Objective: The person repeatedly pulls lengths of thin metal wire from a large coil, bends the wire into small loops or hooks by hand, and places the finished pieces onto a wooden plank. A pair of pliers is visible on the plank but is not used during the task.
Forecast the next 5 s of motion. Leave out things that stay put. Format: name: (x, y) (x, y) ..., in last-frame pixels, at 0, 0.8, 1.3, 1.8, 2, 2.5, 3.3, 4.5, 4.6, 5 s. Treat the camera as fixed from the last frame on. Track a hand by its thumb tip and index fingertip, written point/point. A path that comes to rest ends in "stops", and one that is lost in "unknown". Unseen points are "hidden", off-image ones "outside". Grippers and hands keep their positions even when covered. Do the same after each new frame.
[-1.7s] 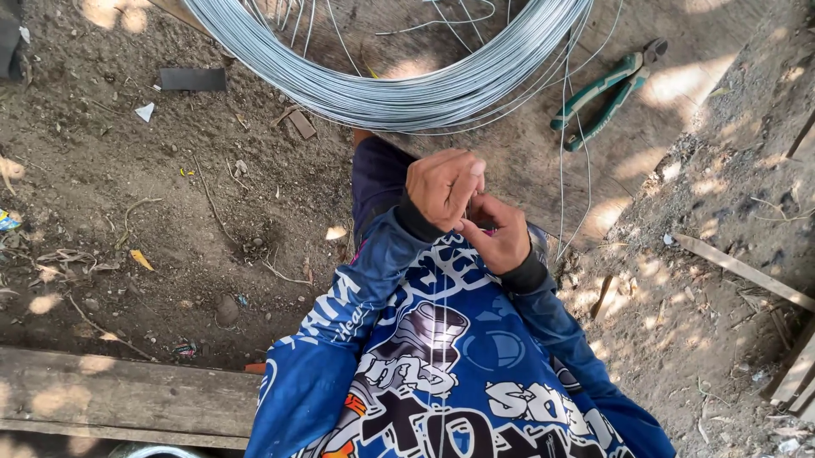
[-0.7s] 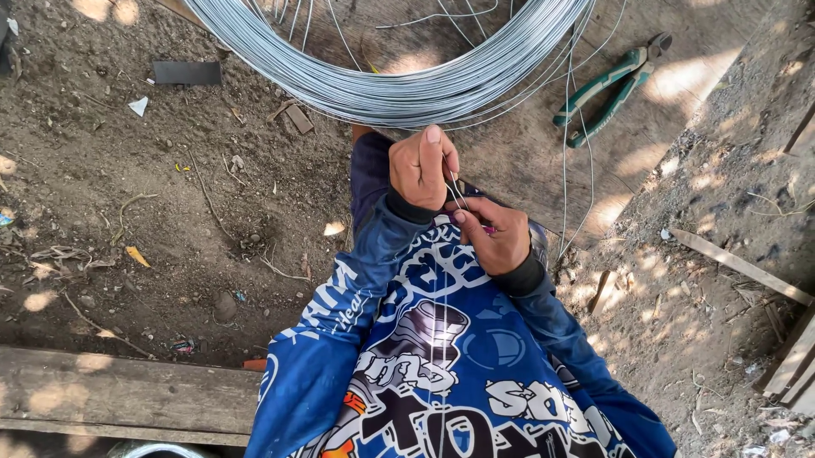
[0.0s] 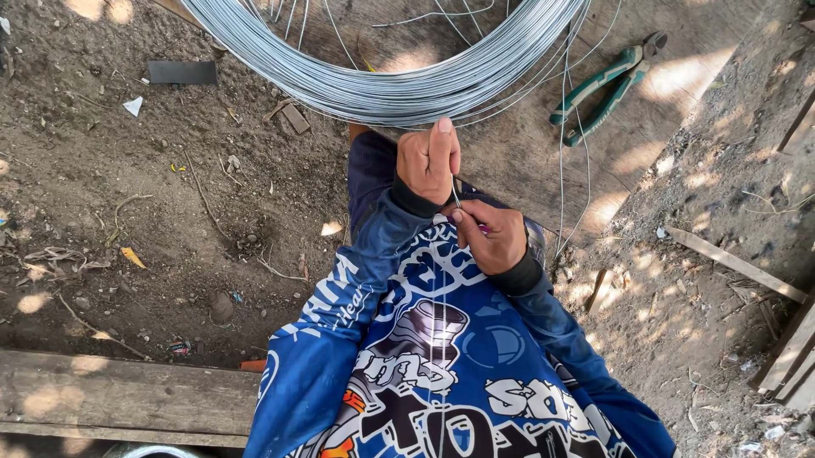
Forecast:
bent wire loop piece: (455, 193) (449, 180) (444, 177) (447, 161) (446, 161) (451, 158) (485, 114) hidden hidden hidden
left hand: (445, 121)/(449, 171) (429, 108)/(451, 159) (423, 105)/(449, 156) (458, 128)/(461, 177) (454, 125)/(458, 176) (463, 126)/(458, 175) (484, 154)/(491, 162) (392, 14)/(387, 30) stops
right hand: (458, 210)/(446, 213) (459, 217)/(447, 209) (478, 208)/(452, 214) (462, 214)/(451, 217) (454, 220)/(445, 215) (452, 221)/(443, 215) (494, 180)/(480, 188) (483, 185)/(475, 185) stops

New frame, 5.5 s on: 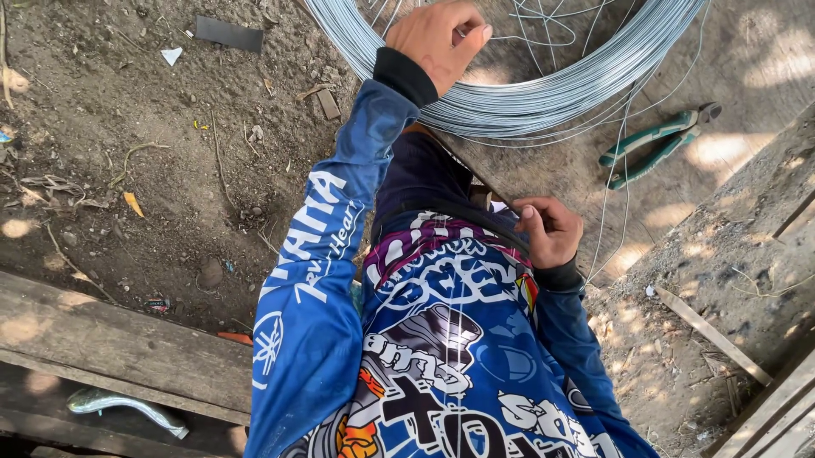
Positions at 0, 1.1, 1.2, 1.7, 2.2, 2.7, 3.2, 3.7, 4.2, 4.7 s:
bent wire loop piece: (537, 42) (537, 42) (537, 42) (530, 41) outside (582, 149) (594, 180) (513, 178) (527, 211) (527, 212)
left hand: (486, 27)/(474, 43) (480, 54)/(474, 43) (469, 51)/(472, 51) (468, 57)/(470, 52) (500, 1)/(492, 7) (528, 200)/(529, 188) (548, 218)/(547, 206) (523, 139)/(524, 184) (556, 168)/(548, 208) (558, 181)/(541, 218)
right hand: (528, 205)/(518, 204) (527, 206)/(516, 204) (528, 207)/(516, 205) (528, 207)/(516, 205) (532, 203)/(519, 202) (584, 208)/(594, 157) (553, 200)/(566, 173) (505, 222)/(488, 204) (531, 213)/(482, 237) (528, 222)/(512, 256)

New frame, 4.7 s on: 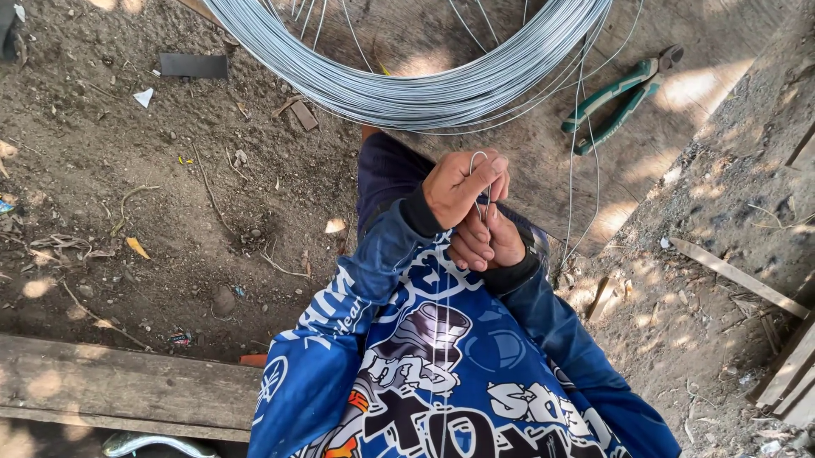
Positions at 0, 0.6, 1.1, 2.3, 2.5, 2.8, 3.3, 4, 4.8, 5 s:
bent wire loop piece: (481, 197) (482, 200) (474, 198) (462, 199) (460, 192) (453, 183) (445, 178) (448, 191) outside hidden
left hand: (503, 161)/(497, 200) (500, 153)/(491, 192) (478, 137)/(485, 183) (456, 121)/(466, 183) (450, 119)/(466, 177) (431, 111)/(455, 166) (419, 106)/(451, 159) (427, 108)/(443, 165) outside outside
right hand: (493, 204)/(485, 241) (493, 204)/(460, 230) (488, 211)/(459, 246) (471, 228)/(465, 255) (470, 225)/(461, 252) (471, 225)/(455, 244) (474, 221)/(452, 242) (462, 229)/(453, 251) (507, 186)/(495, 190) (498, 189)/(487, 193)

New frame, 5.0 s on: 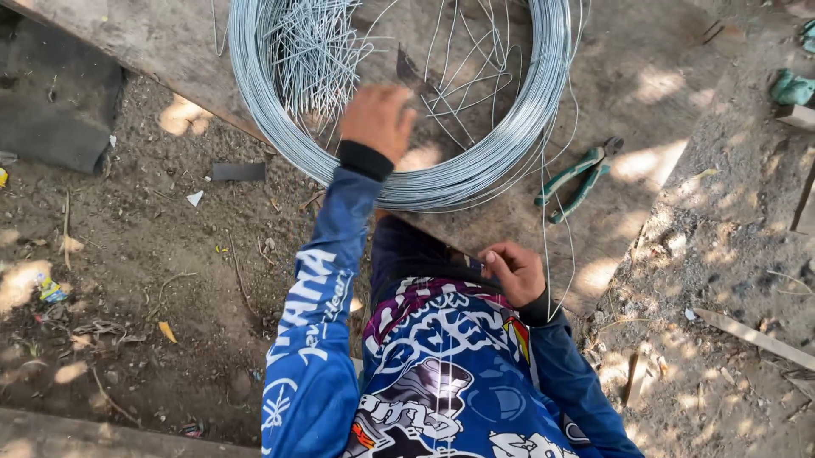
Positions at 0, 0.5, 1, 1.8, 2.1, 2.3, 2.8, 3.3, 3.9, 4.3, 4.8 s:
bent wire loop piece: (444, 45) (444, 45) (444, 45) (444, 45) (444, 45) (444, 45) (431, 42) (422, 92) (355, 118) (286, 245) hidden
left hand: (412, 108)/(405, 100) (444, 116)/(439, 109) (427, 41)/(417, 29) (413, 39)/(413, 44) (427, 31)/(420, 29) (426, 43)/(413, 39) (431, 44)/(420, 49) (428, 81)/(426, 75) (420, 85)/(416, 86) (429, 84)/(420, 90) (435, 92)/(427, 100)
right hand: (489, 253)/(481, 257) (487, 263)/(479, 265) (485, 265)/(476, 268) (485, 270)/(475, 271) (484, 268)/(475, 269) (484, 272)/(476, 274) (486, 266)/(477, 269) stops

